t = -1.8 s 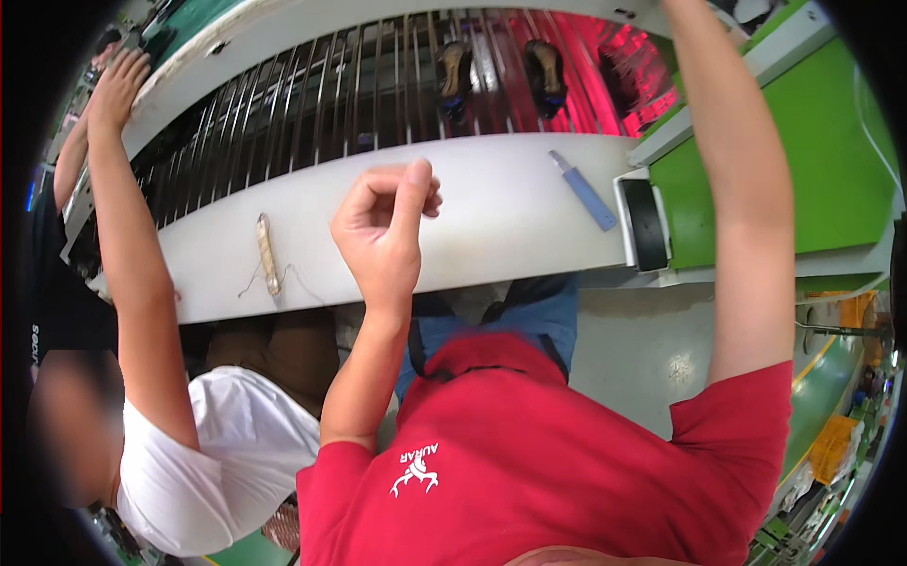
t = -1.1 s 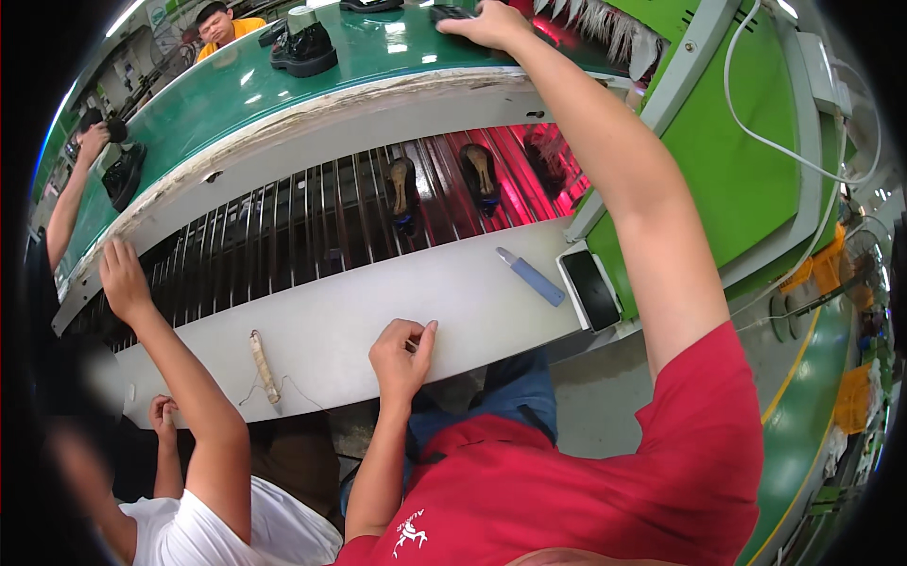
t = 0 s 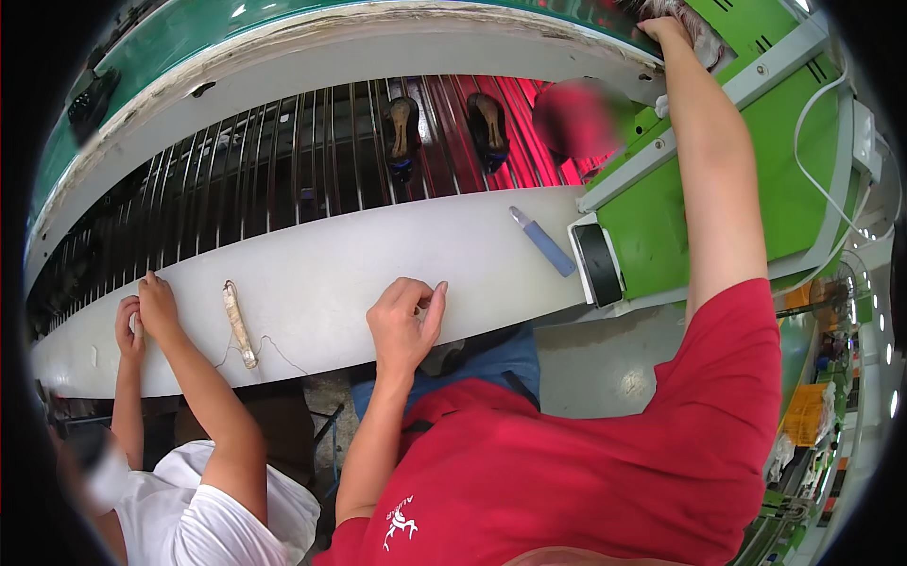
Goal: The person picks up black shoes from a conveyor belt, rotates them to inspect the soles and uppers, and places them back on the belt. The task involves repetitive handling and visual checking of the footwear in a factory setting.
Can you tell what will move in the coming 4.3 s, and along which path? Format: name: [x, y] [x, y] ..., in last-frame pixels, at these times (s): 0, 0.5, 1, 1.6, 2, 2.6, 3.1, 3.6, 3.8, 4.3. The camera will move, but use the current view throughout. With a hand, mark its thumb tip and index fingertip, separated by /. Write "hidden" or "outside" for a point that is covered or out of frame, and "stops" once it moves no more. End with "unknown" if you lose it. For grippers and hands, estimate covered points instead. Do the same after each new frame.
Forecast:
black patent shoe upper on green last: [488, 130] [488, 130] [488, 130] [488, 130] [488, 130] [488, 130] [464, 118] [506, 133] [505, 196] [522, 236]
black rubber sole: hidden hidden [468, 197] [459, 287] [474, 267] [430, 275] [421, 278] [426, 274] [419, 277] [427, 251]
left hand: [440, 287]/[428, 300] [438, 283]/[427, 295] [426, 184]/[413, 152] [440, 288]/[436, 269] [443, 212]/[431, 186] [391, 197]/[391, 195] [390, 205]/[389, 207] [399, 208]/[391, 207] [398, 210]/[386, 202] [398, 182]/[387, 156]
right hand: [651, 30]/[658, 21] outside [473, 160]/[485, 102] [476, 289]/[475, 275] [484, 214]/[492, 194] [442, 184]/[430, 181] [448, 142]/[479, 115] [538, 129]/[501, 126] [499, 206]/[504, 170] [502, 295]/[541, 228]

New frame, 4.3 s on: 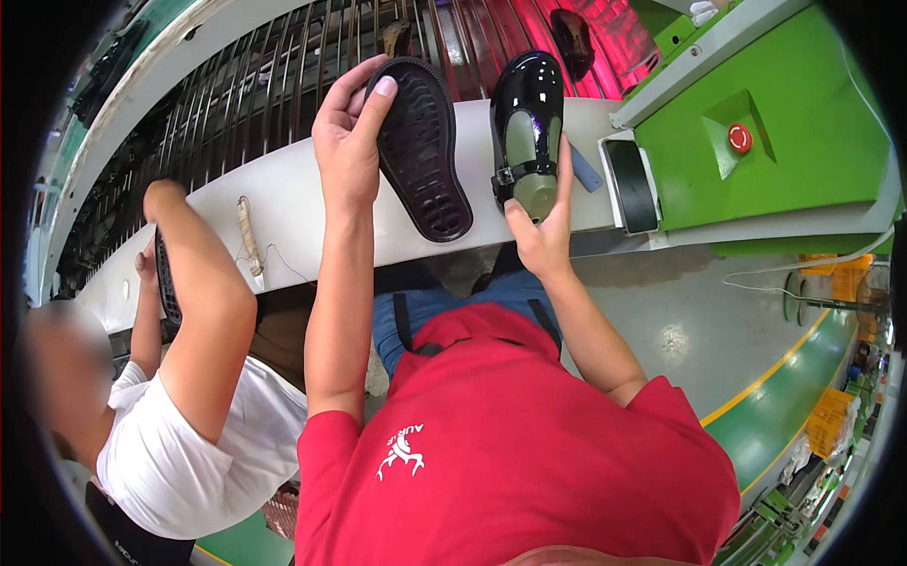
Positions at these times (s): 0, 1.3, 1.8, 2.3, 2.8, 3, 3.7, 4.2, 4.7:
black patent shoe upper on green last: [527, 134] [435, 193] [436, 195] [435, 196] [435, 197] [433, 199] [442, 208] [494, 166] [519, 165]
black rubber sole: [422, 150] [378, 119] [379, 120] [378, 120] [377, 120] [376, 123] [405, 131] [435, 144] [462, 151]
left hand: [383, 79]/[379, 59] [436, 145]/[393, 82] [438, 148]/[394, 87] [435, 148]/[393, 89] [436, 148]/[394, 95] [436, 151]/[395, 97] [445, 180]/[418, 104] [467, 175]/[433, 106] [468, 173]/[446, 129]
right hand: [512, 204]/[560, 134] [460, 287]/[487, 191] [460, 288]/[487, 194] [460, 289]/[486, 195] [462, 289]/[485, 195] [459, 288]/[484, 196] [464, 287]/[496, 205] [504, 257]/[525, 173] [540, 239]/[531, 184]

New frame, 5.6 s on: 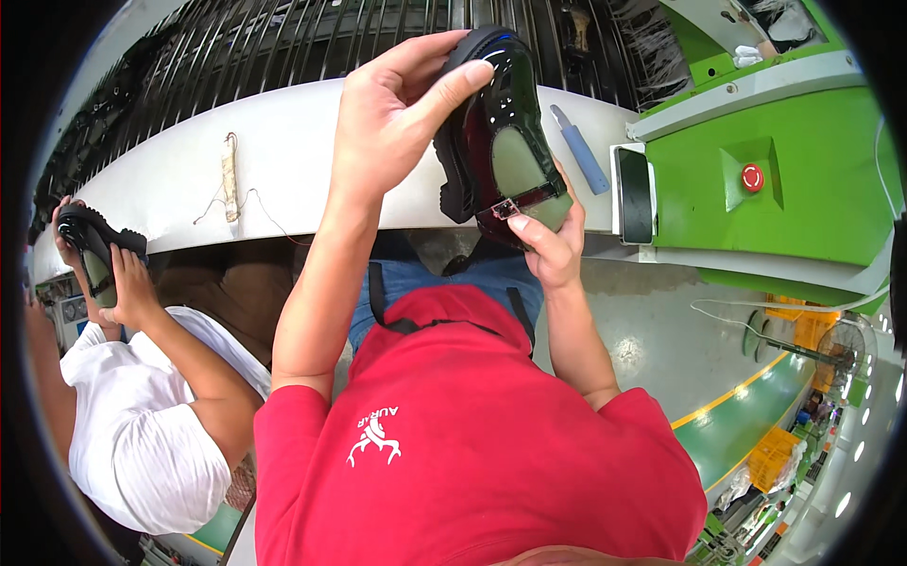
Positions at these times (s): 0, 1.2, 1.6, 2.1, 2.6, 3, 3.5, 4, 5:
black patent shoe upper on green last: [507, 141] [514, 136] [529, 137] [515, 131] [536, 144] [475, 97] [441, 81] [443, 81] [489, 149]
black rubber sole: [452, 149] [456, 149] [466, 123] [452, 121] [513, 185] [542, 116] [487, 106] [487, 109] [542, 137]
left hand: [485, 74]/[470, 40] [507, 85]/[474, 32] [477, 143]/[461, 101] [451, 132]/[443, 105] [447, 178]/[443, 169] [487, 98]/[476, 26] [462, 34]/[429, 10] [458, 40]/[425, 14] [488, 204]/[494, 103]
right hand: [518, 221]/[526, 146] [522, 217]/[536, 143] [538, 212]/[530, 163] [520, 199]/[524, 138] [573, 145]/[572, 98] outside outside outside/[466, 12] [567, 135]/[531, 94]

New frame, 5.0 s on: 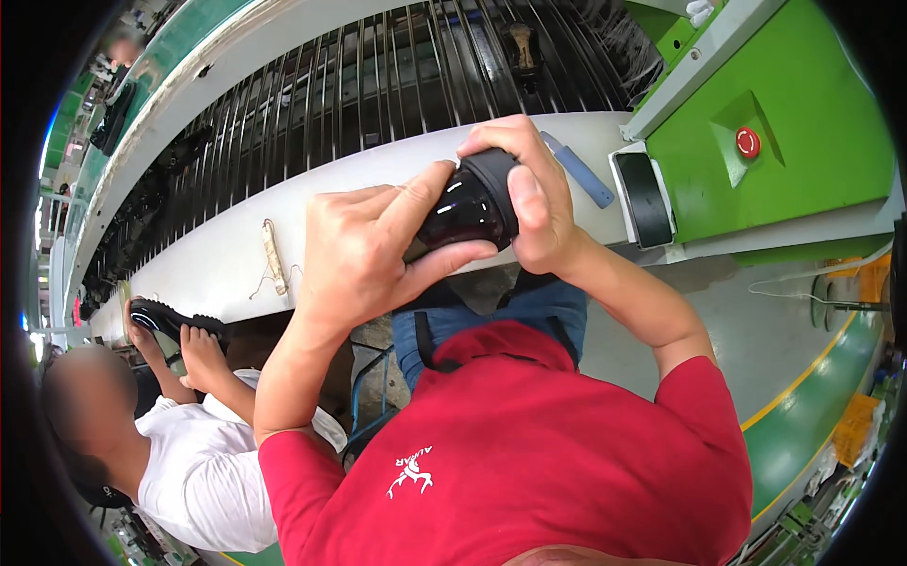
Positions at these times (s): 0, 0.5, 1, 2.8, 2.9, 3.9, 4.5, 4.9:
black patent shoe upper on green last: [451, 209] [396, 282] [436, 262] [471, 244] [473, 243] [477, 230] [473, 229] [435, 184]
black rubber sole: [496, 184] [447, 268] [459, 285] [478, 269] [481, 267] [497, 248] [487, 250] [418, 211]
left hand: [470, 255]/[445, 167] [427, 321]/[403, 239] [431, 351]/[402, 261] [474, 274]/[458, 188] [473, 269]/[464, 191] [461, 264]/[454, 192] [467, 266]/[453, 198] [444, 235]/[340, 155]
right hand: [511, 177]/[474, 148] [472, 339]/[406, 205] [490, 265]/[463, 210] [480, 268]/[484, 216] [484, 269]/[484, 215] [506, 264]/[506, 213] [492, 273]/[523, 183] [483, 258]/[507, 142]

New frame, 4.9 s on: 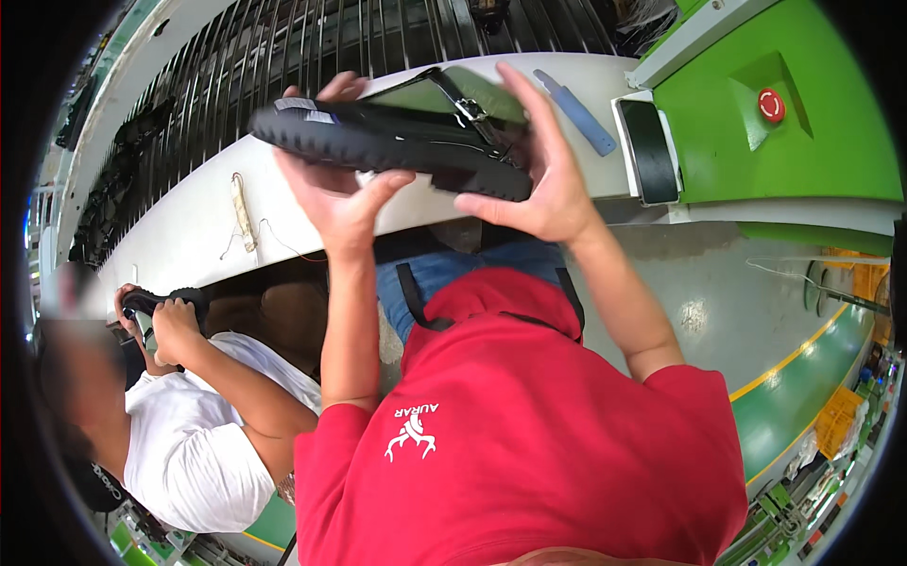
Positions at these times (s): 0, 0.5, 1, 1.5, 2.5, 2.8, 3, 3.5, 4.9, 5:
black patent shoe upper on green last: [411, 120] [449, 137] [453, 139] [435, 150] [437, 137] [407, 146] [415, 142] [432, 122] hidden hidden
black rubber sole: [390, 151] [441, 170] [443, 172] [423, 185] [410, 183] [365, 160] [371, 153] [400, 146] hidden hidden
left hand: [419, 178]/[304, 94] [421, 174]/[388, 129] [419, 176]/[387, 128] [382, 180]/[339, 127] [332, 157]/[315, 105] [361, 112]/[329, 65] [376, 97]/[351, 50] [382, 72]/[361, 31] [393, 155]/[389, 143] [393, 155]/[389, 143]
right hand: [467, 206]/[498, 74] [467, 200]/[489, 88] [465, 200]/[490, 95] [471, 203]/[503, 92] [498, 181]/[535, 84] [466, 213]/[472, 146] [465, 212]/[478, 146] [474, 199]/[489, 133] unknown

